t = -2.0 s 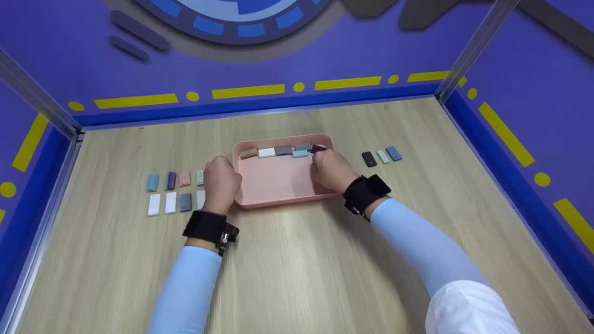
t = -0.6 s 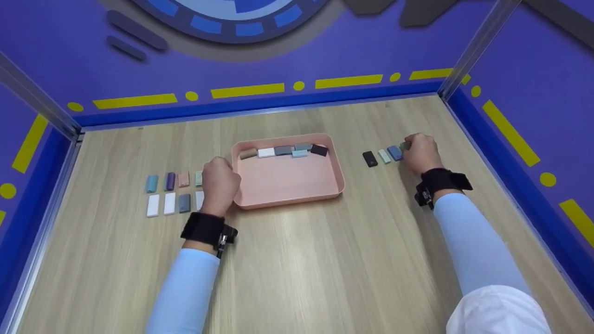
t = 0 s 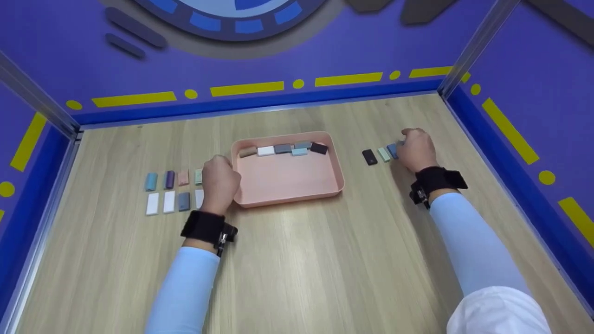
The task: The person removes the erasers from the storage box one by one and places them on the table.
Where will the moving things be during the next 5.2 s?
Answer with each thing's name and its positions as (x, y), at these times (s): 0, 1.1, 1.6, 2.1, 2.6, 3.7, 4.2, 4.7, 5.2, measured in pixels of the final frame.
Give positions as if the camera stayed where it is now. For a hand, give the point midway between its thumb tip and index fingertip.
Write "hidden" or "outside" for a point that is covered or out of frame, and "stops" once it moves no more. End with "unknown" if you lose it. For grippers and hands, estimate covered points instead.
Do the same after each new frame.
black eraser: (318, 148) (310, 150) (310, 153) (314, 153) (358, 125) (417, 141) (417, 142) stops
right hand: (405, 142) (318, 155) (317, 158) (315, 161) (359, 129) (420, 142) (421, 143) (371, 128) (297, 153)

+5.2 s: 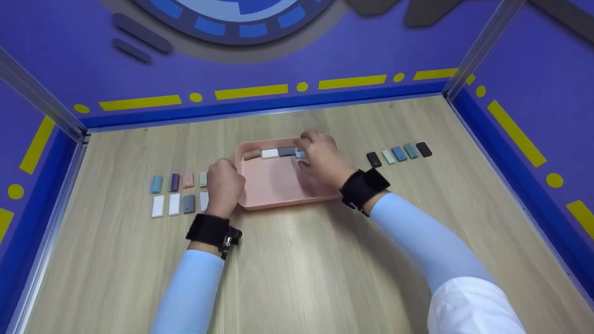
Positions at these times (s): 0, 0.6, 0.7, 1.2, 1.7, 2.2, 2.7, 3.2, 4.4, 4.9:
light blue eraser: (300, 154) (299, 157) (300, 158) (301, 164) (302, 170) (343, 146) (407, 138) (431, 155) (432, 164) (432, 164)
right hand: (301, 156) (306, 163) (305, 163) (305, 168) (308, 174) (346, 152) (409, 142) (435, 160) (352, 146) (305, 159)

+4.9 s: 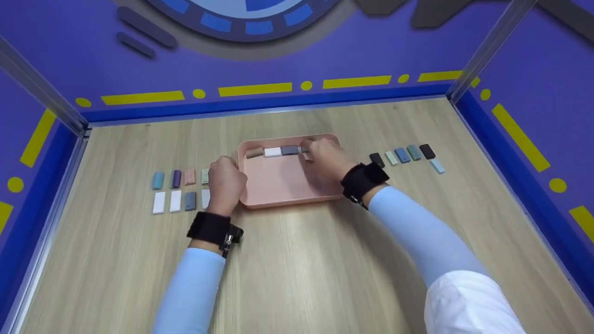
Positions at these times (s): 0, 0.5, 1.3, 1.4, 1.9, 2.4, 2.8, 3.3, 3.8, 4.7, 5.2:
gray-green eraser: (305, 149) (304, 153) (308, 160) (309, 161) (312, 166) (359, 139) (412, 146) hidden hidden (423, 169) (423, 169)
right hand: (308, 158) (308, 157) (315, 166) (315, 169) (312, 172) (360, 145) (412, 150) (428, 172) (426, 173) (339, 152) (290, 161)

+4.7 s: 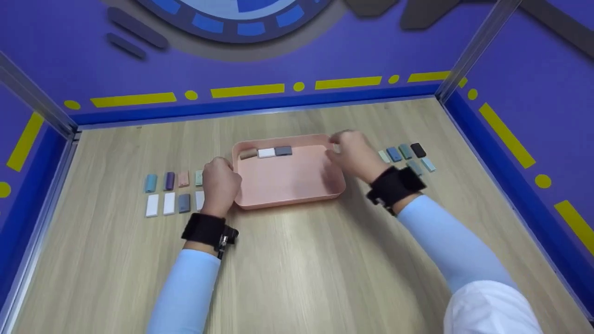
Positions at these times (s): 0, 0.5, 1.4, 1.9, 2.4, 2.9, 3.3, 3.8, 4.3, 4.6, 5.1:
dark gray eraser: (283, 151) (280, 151) (281, 161) (286, 168) (321, 150) (369, 147) (395, 154) hidden hidden hidden (401, 170)
right hand: (332, 151) (284, 161) (289, 165) (292, 173) (322, 160) (374, 154) (401, 163) (403, 168) (404, 167) (377, 154) (289, 156)

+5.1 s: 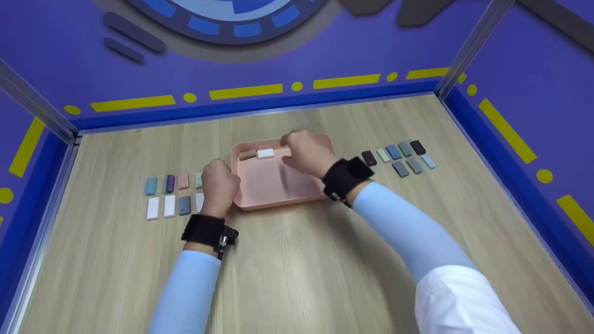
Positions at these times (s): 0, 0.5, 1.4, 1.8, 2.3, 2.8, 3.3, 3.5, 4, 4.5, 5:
white eraser: (265, 153) (261, 155) (259, 156) (276, 158) (298, 160) (358, 144) (386, 156) hidden hidden hidden hidden
right hand: (287, 156) (267, 164) (271, 168) (276, 173) (302, 166) (360, 150) (395, 165) (393, 170) (391, 173) (386, 166) (311, 152)

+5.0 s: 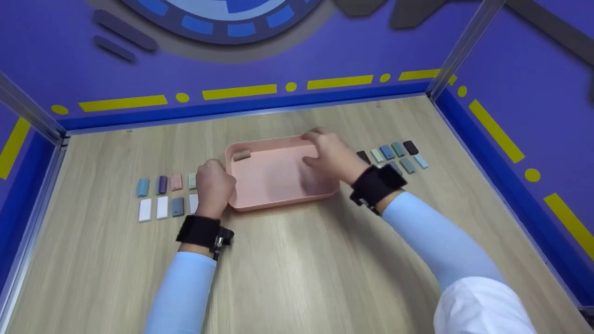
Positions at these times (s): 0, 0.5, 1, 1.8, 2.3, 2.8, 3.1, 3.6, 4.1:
brown eraser: (242, 155) (242, 155) (238, 157) (239, 153) (269, 151) (327, 140) (352, 150) (362, 170) (364, 170)
right hand: (306, 153) (250, 162) (244, 164) (249, 161) (272, 154) (330, 143) (354, 151) (365, 173) (369, 177)

